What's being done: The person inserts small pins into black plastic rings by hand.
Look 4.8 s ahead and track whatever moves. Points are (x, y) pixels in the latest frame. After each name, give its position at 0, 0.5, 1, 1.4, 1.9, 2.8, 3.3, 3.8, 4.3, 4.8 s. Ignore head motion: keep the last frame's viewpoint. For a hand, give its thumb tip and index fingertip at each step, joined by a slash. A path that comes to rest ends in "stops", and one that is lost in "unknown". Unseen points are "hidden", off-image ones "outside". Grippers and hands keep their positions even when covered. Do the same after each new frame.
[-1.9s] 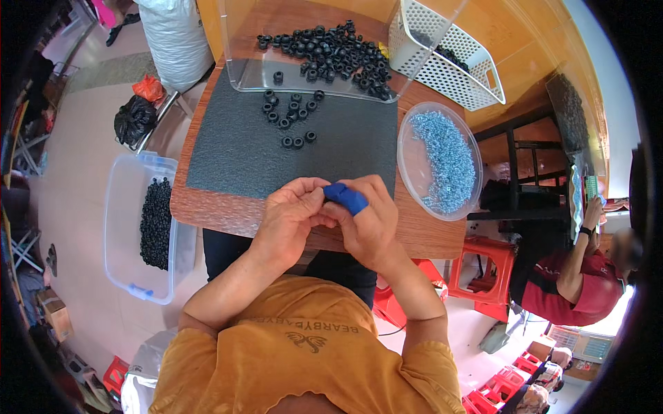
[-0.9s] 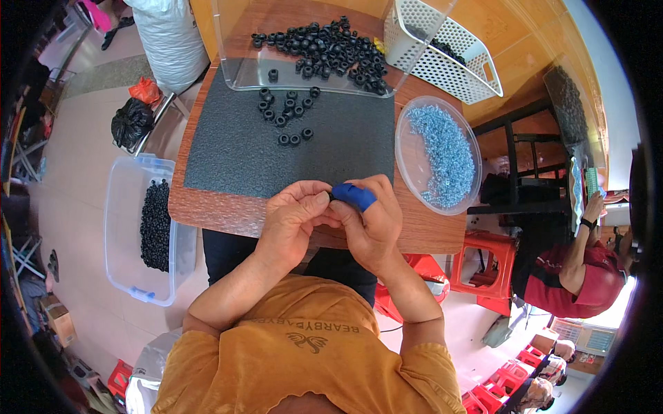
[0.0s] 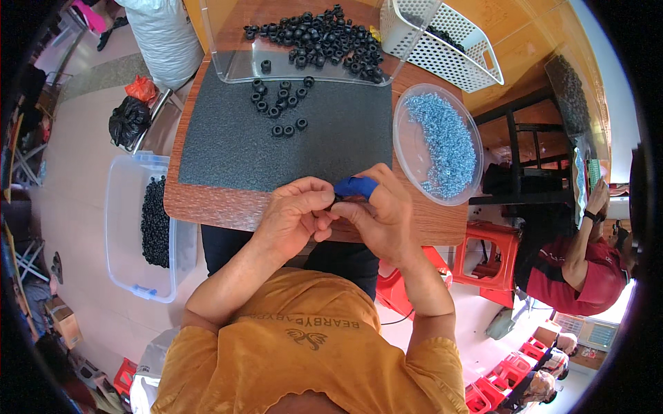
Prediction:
left hand: (325, 191)/(329, 191) (324, 191)/(333, 183) (328, 197)/(334, 187) (329, 199)/(335, 189) (332, 202)/(336, 192) (334, 196)/(338, 189) (336, 191)/(342, 188) (334, 193)/(340, 193) (334, 182)/(339, 182) (331, 193)/(339, 187)
right hand: (340, 207)/(348, 197) (351, 196)/(354, 187) (350, 198)/(353, 192) (353, 196)/(352, 187) (349, 199)/(347, 189) (349, 197)/(352, 192) (348, 195)/(354, 185) (351, 204)/(357, 190) (336, 205)/(351, 180) (341, 206)/(356, 186)

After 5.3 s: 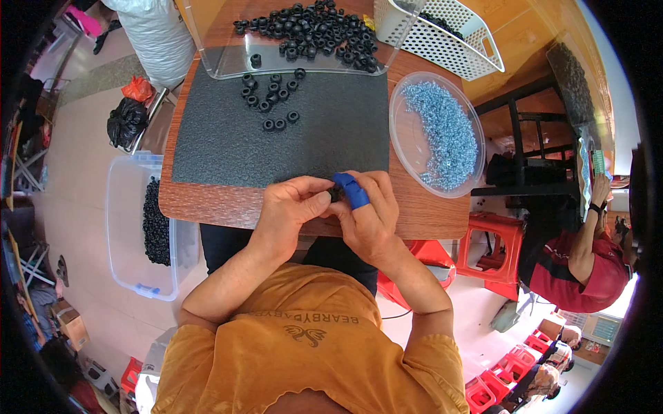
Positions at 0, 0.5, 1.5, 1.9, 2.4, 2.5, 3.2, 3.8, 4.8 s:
black plastic ring: (334, 194) (338, 195) (339, 203) (338, 208) (332, 200) (336, 203) (333, 199) (332, 197) (329, 195)
left hand: (325, 192)/(333, 185) (332, 194)/(338, 186) (334, 203)/(343, 198) (338, 209)/(338, 203) (328, 200)/(333, 197) (335, 206)/(335, 198) (332, 203)/(333, 191) (332, 200)/(338, 190) (330, 198)/(333, 187)
right hand: (334, 204)/(346, 183) (336, 204)/(347, 185) (336, 213)/(349, 190) (340, 214)/(353, 194) (333, 213)/(347, 199) (339, 212)/(348, 197) (342, 210)/(345, 194) (347, 196)/(346, 188) (339, 195)/(340, 191)

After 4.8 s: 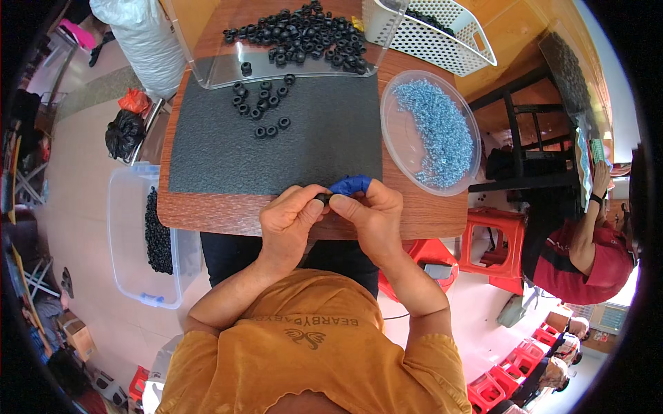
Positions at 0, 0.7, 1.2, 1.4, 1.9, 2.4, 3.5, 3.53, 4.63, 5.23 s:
left hand: (324, 202)/(327, 191) (322, 202)/(325, 189) (322, 201)/(328, 196) (325, 203)/(328, 199) (323, 201)/(325, 199) (318, 190)/(321, 190) (331, 206)/(339, 209) (332, 205)/(340, 210) (330, 200)/(329, 194) (323, 201)/(327, 200)
right hand: (333, 199)/(334, 194) (331, 199)/(337, 194) (337, 204)/(339, 192) (338, 204)/(338, 190) (336, 204)/(334, 190) (321, 212)/(330, 186) (337, 223)/(351, 220) (338, 223)/(351, 220) (338, 208)/(345, 185) (327, 218)/(347, 221)

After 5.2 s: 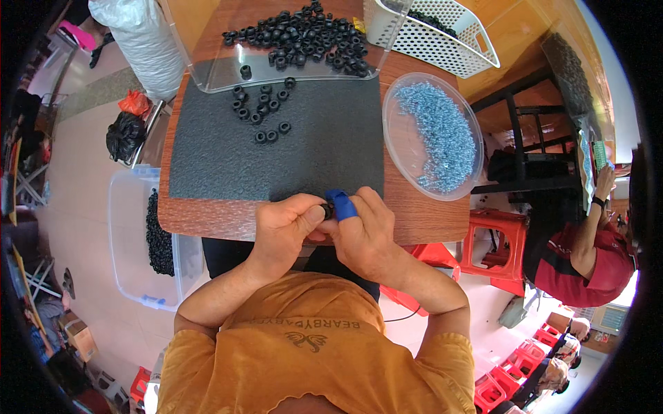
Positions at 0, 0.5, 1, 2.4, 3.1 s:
black plastic ring: (327, 211) (328, 215) hidden (453, 10) hidden
left hand: (323, 209)/(327, 207) (327, 215)/(328, 208) (325, 210)/(329, 206) (298, 163)/(303, 164) (252, 82)/(249, 62)
right hand: (327, 224)/(347, 228) (334, 227)/(347, 231) (340, 233)/(347, 232) (452, 15)/(464, 15) (303, 109)/(304, 85)

